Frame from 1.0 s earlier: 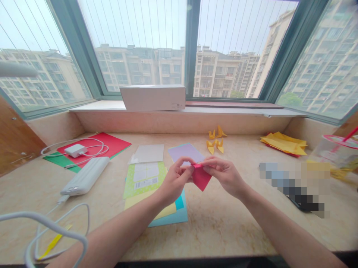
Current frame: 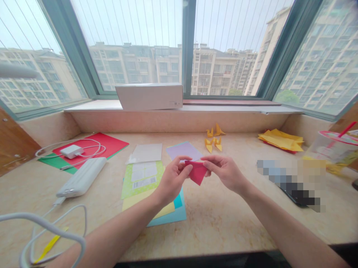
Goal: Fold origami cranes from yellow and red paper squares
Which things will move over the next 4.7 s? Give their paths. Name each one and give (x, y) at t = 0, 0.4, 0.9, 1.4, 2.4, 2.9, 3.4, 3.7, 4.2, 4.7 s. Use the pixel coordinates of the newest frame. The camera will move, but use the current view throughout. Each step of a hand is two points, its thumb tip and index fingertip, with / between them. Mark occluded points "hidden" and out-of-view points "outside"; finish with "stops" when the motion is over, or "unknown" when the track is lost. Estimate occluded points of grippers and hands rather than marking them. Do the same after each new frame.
red origami paper: (197, 172) (199, 175) (199, 172) (201, 174) (204, 181) (200, 175) (200, 176) (196, 170) (193, 168) (193, 167)
left hand: (194, 165)/(192, 161) (199, 170)/(199, 170) (196, 167)/(198, 168) (197, 168)/(201, 172) (205, 180)/(200, 181) (203, 174)/(204, 172) (201, 171)/(205, 176) (197, 167)/(201, 170) (192, 163)/(197, 167) (187, 159)/(199, 167)
right hand: (204, 163)/(200, 162) (205, 163)/(200, 160) (206, 161)/(200, 166) (208, 159)/(204, 170) (202, 165)/(202, 171) (197, 172)/(195, 170) (199, 170)/(198, 172) (200, 167)/(200, 160) (201, 175)/(191, 171) (202, 172)/(194, 170)

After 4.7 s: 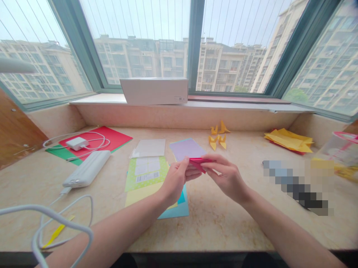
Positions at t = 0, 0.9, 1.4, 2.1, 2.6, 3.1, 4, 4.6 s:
red origami paper: (197, 163) (207, 163) (206, 166) (203, 162) (203, 163) (205, 165) stops
left hand: (192, 155)/(203, 164) (210, 173)/(211, 181) (208, 171)/(211, 178) (205, 168)/(208, 171) (204, 167)/(208, 174) (205, 171)/(210, 172) (204, 168)/(203, 182) (204, 168)/(206, 179)
right hand: (207, 169)/(198, 166) (211, 160)/(210, 155) (209, 162)/(206, 158) (207, 163)/(203, 152) (204, 165)/(203, 156) (207, 161)/(204, 155) (209, 159)/(203, 158) (205, 165)/(203, 159)

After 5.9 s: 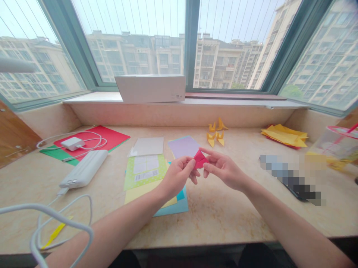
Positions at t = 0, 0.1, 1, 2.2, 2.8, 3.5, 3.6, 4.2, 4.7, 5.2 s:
left hand: (198, 159)/(198, 167) (199, 160)/(198, 168) (203, 167)/(205, 169) (201, 165)/(203, 173) (202, 165)/(203, 175) (195, 156)/(195, 155) (193, 155)/(192, 151) (197, 159)/(190, 148) (201, 166)/(197, 162) (200, 165)/(193, 158)
right hand: (204, 165)/(198, 149) (203, 166)/(197, 151) (201, 163)/(197, 161) (204, 157)/(200, 163) (208, 153)/(202, 164) (206, 160)/(198, 154) (205, 164)/(196, 154) (203, 161)/(201, 154) (202, 161)/(202, 153) (201, 163)/(198, 154)

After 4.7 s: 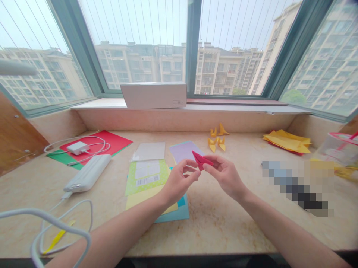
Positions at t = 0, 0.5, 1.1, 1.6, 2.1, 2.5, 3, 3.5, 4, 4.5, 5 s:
red origami paper: (201, 161) (199, 162) (199, 163) (195, 160) (198, 159) (198, 161) (202, 164) (202, 168) (197, 173) (197, 168) (194, 169)
left hand: (202, 171)/(199, 168) (201, 171)/(194, 163) (205, 173)/(200, 161) (199, 166)/(196, 155) (199, 167)/(197, 155) (198, 165)/(194, 158) (203, 171)/(197, 163) (199, 168)/(204, 181) (192, 161)/(207, 167) (191, 160)/(193, 156) (192, 161)/(194, 157)
right hand: (203, 166)/(203, 158) (202, 168)/(199, 159) (205, 168)/(203, 166) (206, 167)/(202, 161) (208, 165)/(207, 156) (209, 165)/(206, 156) (210, 164)/(204, 156) (205, 169)/(204, 161) (203, 175)/(200, 162) (205, 169)/(201, 170) (199, 177)/(190, 169)

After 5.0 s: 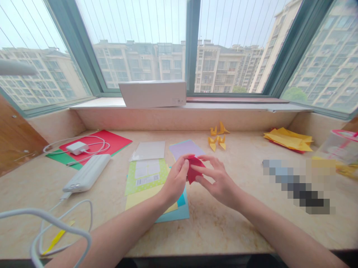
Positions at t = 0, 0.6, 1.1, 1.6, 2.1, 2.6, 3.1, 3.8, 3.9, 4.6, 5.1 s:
red origami paper: (194, 168) (196, 166) (196, 168) (196, 167) (194, 164) (196, 169) (199, 171) (200, 178) (201, 178) (202, 174) (204, 172)
left hand: (192, 161)/(194, 157) (196, 165)/(194, 151) (196, 162)/(194, 154) (195, 163)/(196, 163) (203, 173)/(200, 157) (196, 168)/(200, 159) (198, 171)/(200, 161) (199, 169)/(200, 169) (199, 169)/(201, 171) (200, 171)/(202, 170) (199, 171)/(203, 165)
right hand: (199, 177)/(190, 168) (204, 169)/(198, 161) (205, 174)/(199, 174) (206, 174)/(198, 173) (201, 173)/(200, 173) (206, 168)/(202, 163) (206, 167)/(199, 164) (203, 169)/(203, 167) (203, 169)/(203, 166) (208, 171)/(200, 164) (209, 168)/(205, 167)

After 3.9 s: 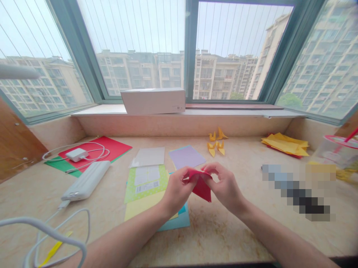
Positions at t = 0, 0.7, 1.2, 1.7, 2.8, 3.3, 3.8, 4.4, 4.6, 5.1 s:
red origami paper: (201, 184) (202, 180) (204, 177) (202, 176) (204, 184) (206, 177) (210, 174) stops
left hand: (200, 175)/(201, 177) (200, 177)/(202, 176) (199, 177)/(203, 171) (192, 167)/(201, 168) (202, 177)/(206, 178) (204, 176)/(205, 178) (206, 176)/(210, 176) (206, 180)/(205, 182) stops
right hand: (204, 175)/(203, 172) (208, 177)/(200, 170) (209, 174)/(205, 173) (209, 174)/(201, 172) (207, 178)/(201, 171) (209, 169)/(207, 162) (213, 162)/(212, 157) stops

